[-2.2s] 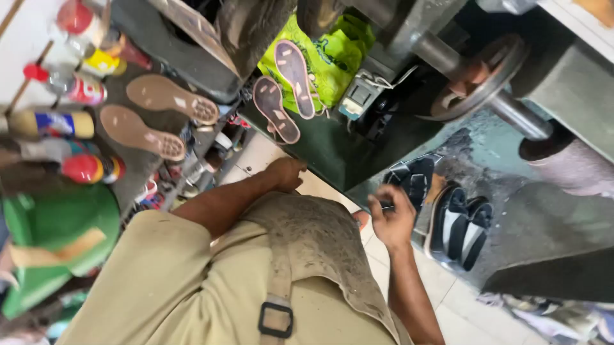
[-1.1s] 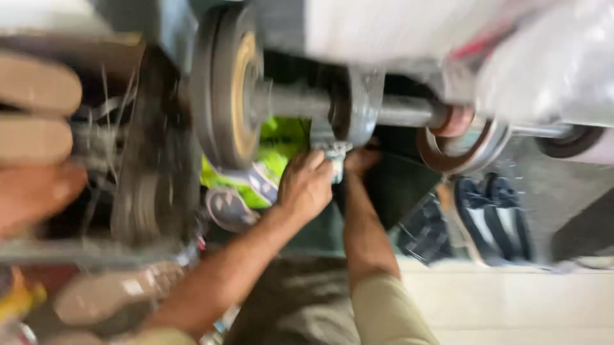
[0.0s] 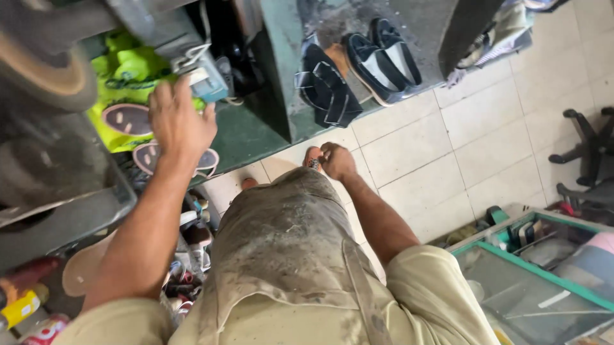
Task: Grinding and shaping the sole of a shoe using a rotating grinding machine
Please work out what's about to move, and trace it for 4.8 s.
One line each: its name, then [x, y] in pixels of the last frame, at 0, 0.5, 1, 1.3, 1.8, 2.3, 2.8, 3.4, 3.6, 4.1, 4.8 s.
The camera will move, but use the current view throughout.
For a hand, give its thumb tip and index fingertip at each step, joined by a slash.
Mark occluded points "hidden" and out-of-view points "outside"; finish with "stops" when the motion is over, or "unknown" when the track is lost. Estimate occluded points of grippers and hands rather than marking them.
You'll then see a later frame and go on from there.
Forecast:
navy loafer with white sole: [396, 54] [396, 54] [400, 46] [440, 59] [520, 114] [494, 97] [504, 85] [528, 77] [567, 70] [585, 57] [594, 52]
left hand: [209, 107]/[185, 76] [254, 202]/[242, 193] [274, 183]/[263, 173] [336, 148]/[334, 130] [482, 127]/[485, 95] [507, 109]/[471, 96] [491, 93]/[493, 76] [534, 97]/[505, 66] [597, 96]/[543, 54] [609, 93]/[560, 45] [609, 91]/[559, 41]
right hand: [320, 159]/[321, 150] [396, 100]/[414, 83] [406, 72]/[407, 71] [456, 69]/[459, 64] [574, 107]/[542, 94] [508, 132]/[494, 120] [522, 60]/[534, 33] [541, 36]/[541, 28] [563, 31]/[558, 23] [589, 15]/[576, 0] [603, 7]/outside

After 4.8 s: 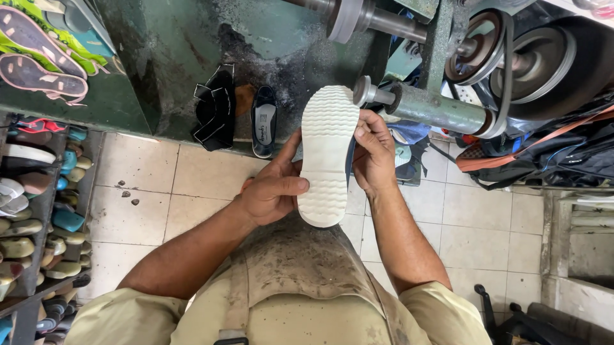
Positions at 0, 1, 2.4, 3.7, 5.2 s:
navy loafer with white sole: [328, 155] [330, 153] [335, 147] [339, 134] [338, 113]
left hand: [305, 186]/[304, 129] [309, 184]/[306, 125] [324, 178]/[309, 123] [338, 158]/[311, 112] [326, 126]/[316, 89]
right hand: [360, 129]/[359, 113] [360, 127]/[359, 111] [358, 119]/[356, 105] [352, 103]/[349, 98] [353, 92]/[353, 85]

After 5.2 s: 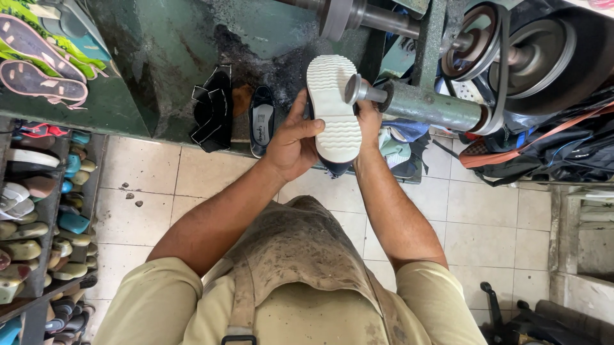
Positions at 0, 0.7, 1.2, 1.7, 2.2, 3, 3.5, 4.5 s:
navy loafer with white sole: [334, 112] [336, 103] [329, 124] [317, 164] [324, 158] [327, 151] [327, 157] [331, 151]
left hand: [321, 126]/[311, 88] [318, 114]/[316, 76] [311, 153]/[309, 99] [301, 202]/[294, 142] [306, 192]/[302, 130] [310, 182]/[304, 126] [310, 190]/[302, 132] [319, 182]/[304, 127]
right hand: [349, 91]/[349, 83] [363, 81]/[364, 74] [357, 111]/[362, 100] [340, 150]/[345, 126] [351, 139]/[359, 116] [353, 128]/[356, 107] [353, 132]/[357, 111] [355, 127]/[356, 105]

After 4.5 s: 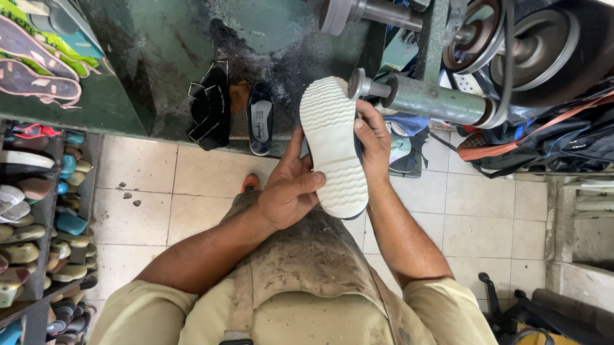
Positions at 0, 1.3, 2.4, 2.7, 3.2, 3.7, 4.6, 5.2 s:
navy loafer with white sole: [333, 147] [339, 129] [337, 109] [336, 102] [331, 102] [337, 91] stops
left hand: [322, 178]/[305, 122] [333, 148]/[312, 106] [325, 116]/[318, 86] [322, 109]/[320, 79] [317, 116]/[323, 101] [324, 141]/[323, 98] [328, 132]/[325, 92] [329, 126]/[325, 90]
right hand: [358, 121]/[358, 99] [356, 101]/[354, 90] [351, 83]/[351, 76] [353, 76]/[353, 70] [319, 154]/[346, 122] [326, 150]/[352, 118] [331, 144]/[357, 112] [334, 139]/[357, 108]

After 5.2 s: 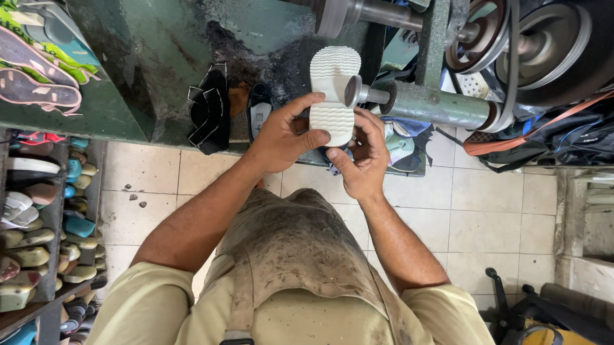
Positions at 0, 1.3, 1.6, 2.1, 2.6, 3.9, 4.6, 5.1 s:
navy loafer with white sole: [334, 99] [333, 98] [335, 97] [333, 98] [329, 96] [318, 97] [307, 109] [299, 118]
left hand: [327, 136]/[322, 98] [328, 139]/[320, 97] [327, 154]/[320, 107] [327, 143]/[320, 100] [328, 130]/[319, 94] [329, 132]/[314, 100] [324, 145]/[307, 107] [321, 163]/[306, 115]
right hand: [332, 149]/[355, 117] [332, 149]/[355, 116] [328, 160]/[353, 123] [328, 153]/[356, 117] [330, 140]/[353, 108] [338, 135]/[348, 101] [349, 133]/[344, 102] [354, 131]/[340, 103]

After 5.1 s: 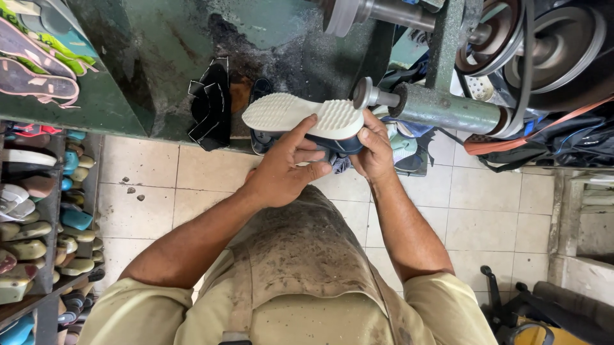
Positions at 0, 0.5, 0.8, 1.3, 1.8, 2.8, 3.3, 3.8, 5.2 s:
navy loafer with white sole: [304, 120] [303, 130] [304, 132] [304, 139] [310, 152] [340, 108] [341, 102] [334, 107] [303, 135]
left hand: [327, 167]/[312, 116] [327, 181]/[314, 124] [326, 186]/[316, 128] [329, 189]/[323, 129] [318, 190]/[306, 124] [332, 124]/[360, 103] [330, 119]/[362, 97] [303, 112]/[349, 91] [297, 159]/[302, 127]
right hand: [360, 134]/[346, 105] [365, 132]/[346, 106] [368, 130]/[349, 106] [367, 124]/[347, 108] [366, 127]/[345, 113] [326, 159]/[359, 138] [328, 152]/[362, 131] [336, 150]/[359, 124] [364, 144]/[356, 112]

